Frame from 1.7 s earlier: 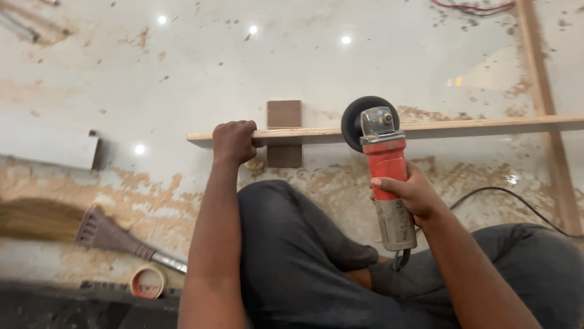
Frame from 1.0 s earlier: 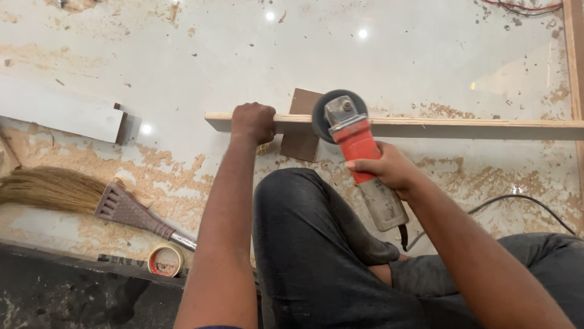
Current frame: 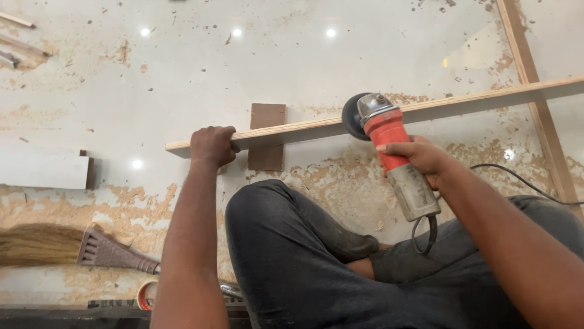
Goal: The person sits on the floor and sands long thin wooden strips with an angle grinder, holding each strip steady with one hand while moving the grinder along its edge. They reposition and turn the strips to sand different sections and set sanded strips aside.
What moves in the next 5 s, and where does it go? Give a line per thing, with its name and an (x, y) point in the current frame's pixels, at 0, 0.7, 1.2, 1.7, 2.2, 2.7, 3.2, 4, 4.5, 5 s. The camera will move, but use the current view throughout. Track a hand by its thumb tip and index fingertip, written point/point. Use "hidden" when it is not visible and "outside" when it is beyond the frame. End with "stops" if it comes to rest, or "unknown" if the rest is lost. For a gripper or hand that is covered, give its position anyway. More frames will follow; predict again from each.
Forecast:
red and grey angle grinder: (391, 148) (476, 146) (523, 139) (368, 147) (312, 155) (428, 154) (569, 145) (547, 135) (547, 137) (432, 151)
long plywood strip with grey face: (411, 112) (414, 118) (422, 114) (398, 117) (388, 117) (458, 111) (447, 120) (441, 110) (436, 115) (373, 127)
left hand: (236, 148)/(231, 141) (237, 150)/(230, 142) (233, 149)/(226, 140) (233, 147)/(227, 138) (234, 145)/(224, 142) (235, 146)/(225, 138) (227, 156)/(217, 146) (371, 147)/(353, 110) (364, 132)/(365, 124) (180, 130)/(170, 136)
right hand: (382, 151)/(382, 152) (466, 140)/(459, 149) (519, 128)/(505, 137) (358, 144)/(358, 145) (300, 158)/(306, 156) (419, 150)/(416, 153) (567, 132)/(550, 139) (549, 137)/(530, 133) (547, 144)/(532, 134) (422, 171)/(418, 160)

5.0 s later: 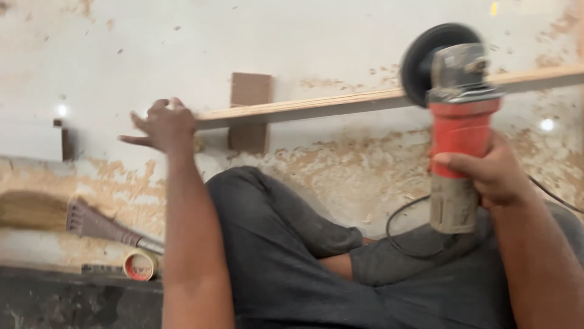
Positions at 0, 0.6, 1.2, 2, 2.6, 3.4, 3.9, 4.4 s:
red and grey angle grinder: (458, 135) (307, 134) (348, 142) (441, 131) (339, 142) (472, 132) (316, 143) (299, 140)
long plywood strip with grey face: (392, 99) (363, 97) (385, 94) (385, 96) (390, 93) (389, 96) (378, 95) (368, 96)
left hand: (175, 98)/(166, 104) (183, 107)/(190, 108) (185, 109)/(193, 113) (181, 108)/(189, 114) (182, 109)/(190, 116) stops
right hand: (441, 159)/(439, 144) (293, 149)/(307, 133) (337, 155)/(345, 142) (428, 135)/(427, 132) (324, 153)/(341, 142) (456, 130)/(454, 131) (300, 153)/(315, 144) (282, 150)/(294, 140)

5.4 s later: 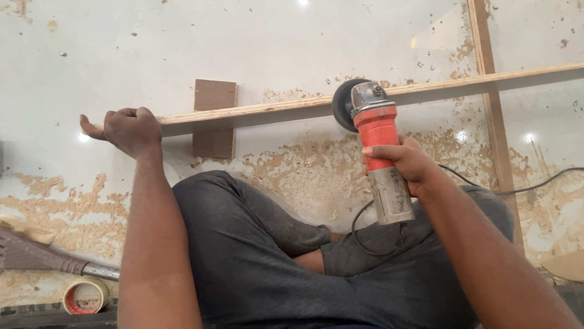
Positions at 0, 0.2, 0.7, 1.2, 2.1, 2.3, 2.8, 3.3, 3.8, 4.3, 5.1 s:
red and grey angle grinder: (380, 146) (401, 144) (464, 135) (467, 131) (465, 129) (462, 127) (457, 128) (394, 139) (272, 134) (296, 131) (362, 137)
long plywood strip with grey face: (392, 96) (350, 105) (372, 100) (373, 97) (374, 99) (372, 98) (380, 97) (313, 96) (291, 94) (312, 93) (301, 99)
left hand: (138, 113)/(145, 118) (139, 114)/(145, 117) (136, 109)/(113, 107) (252, 103)/(249, 106) (253, 102)/(249, 109) (251, 102)/(251, 111) (287, 110)/(280, 102) (202, 110)/(187, 102) (200, 115)/(183, 110) (201, 118)/(188, 109) (193, 107)/(190, 109)
right hand: (368, 152)/(369, 149) (390, 147)/(389, 145) (456, 129)/(439, 139) (474, 133)/(446, 135) (469, 132)/(442, 135) (466, 131)/(440, 133) (459, 133)/(439, 130) (387, 152)/(382, 137) (260, 148)/(266, 130) (284, 137)/(289, 131) (352, 146)/(354, 140)

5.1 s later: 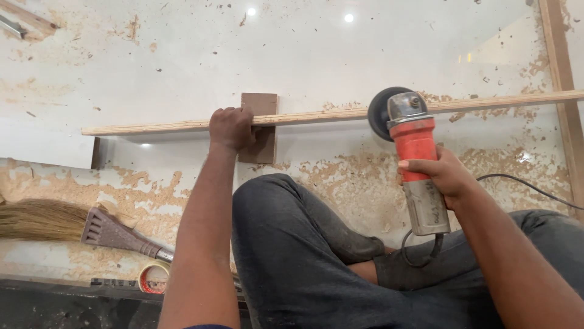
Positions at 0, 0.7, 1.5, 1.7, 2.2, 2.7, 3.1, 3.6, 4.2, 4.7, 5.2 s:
red and grey angle grinder: (416, 157) (365, 159) (389, 159) (352, 158) (466, 156) (349, 151) (372, 145) (507, 139) (319, 140) (383, 142) (455, 145)
long plywood strip with grey face: (351, 115) (379, 113) (400, 111) (371, 114) (370, 113) (366, 110) (316, 118) (354, 112) (340, 113) (393, 107) (373, 110)
left hand: (249, 121)/(246, 123) (253, 123)/(244, 125) (247, 121)/(241, 123) (246, 122)/(238, 124) (242, 123)/(238, 121) (245, 129)/(239, 120) (247, 129)/(237, 122) (237, 129)/(231, 121) (241, 129)/(240, 110) (246, 121)/(245, 113) (249, 123)/(245, 112)
right hand: (405, 165)/(407, 159) (352, 172)/(360, 155) (374, 169)/(380, 154) (340, 171)/(347, 155) (453, 158)/(451, 152) (339, 161)/(350, 147) (358, 151)/(365, 144) (495, 135)/(483, 141) (306, 146)/(312, 139) (372, 147)/(372, 143) (442, 147)/(439, 144)

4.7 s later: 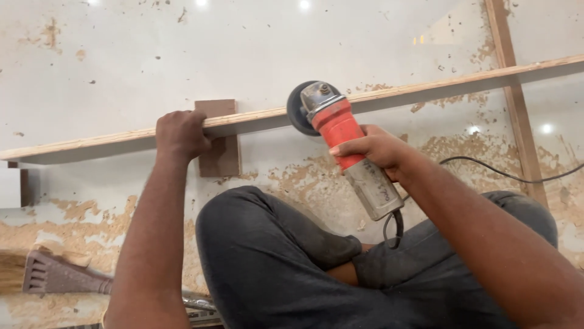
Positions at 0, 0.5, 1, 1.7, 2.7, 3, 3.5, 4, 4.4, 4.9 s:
red and grey angle grinder: (346, 144) (413, 139) (478, 124) (547, 104) outside (491, 97) (407, 123) (552, 101) (379, 127) (412, 110)
long plywood strip with grey face: (351, 103) (332, 108) (340, 104) (344, 107) (342, 118) (340, 112) (319, 115) (337, 109) (361, 98) (331, 103)
left hand: (202, 136)/(200, 128) (207, 138)/(201, 126) (200, 137)/(196, 122) (196, 142)/(187, 137) (191, 147)/(182, 145) (194, 150)/(187, 138) (197, 144)/(189, 134) (191, 148)/(181, 135) (203, 140)/(197, 126) (203, 133)/(198, 121)
right hand: (335, 152)/(335, 146) (402, 143)/(399, 138) (470, 128)/(464, 123) (543, 101)/(528, 101) outside/(578, 92) (482, 100)/(475, 98) (396, 135)/(392, 125) (546, 100)/(532, 102) (368, 140)/(364, 131) (399, 121)/(398, 118)

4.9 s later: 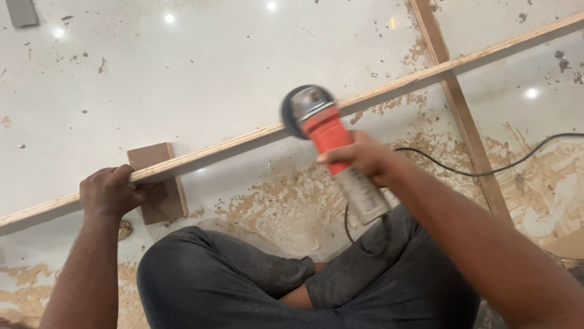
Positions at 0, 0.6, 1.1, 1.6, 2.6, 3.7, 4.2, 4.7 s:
red and grey angle grinder: (334, 148) (511, 96) (367, 139) (265, 164) (459, 144) (448, 142) (384, 148) (262, 194)
long plywood strip with grey face: (274, 133) (293, 129) (266, 135) (283, 127) (306, 120) (229, 140) (165, 166) (161, 168)
left hand: (141, 188)/(133, 177) (144, 191)/(135, 177) (146, 187)/(139, 175) (151, 183)/(142, 174) (252, 153)/(222, 145) (167, 172)/(142, 168) (155, 180)/(128, 180) (135, 175)/(130, 180)
right hand: (319, 163)/(325, 155) (505, 90)/(491, 103) (362, 146)/(362, 141) (255, 176)/(262, 164) (452, 148)/(443, 135) (451, 161)/(431, 140) (395, 168)/(380, 153) (256, 218)/(258, 190)

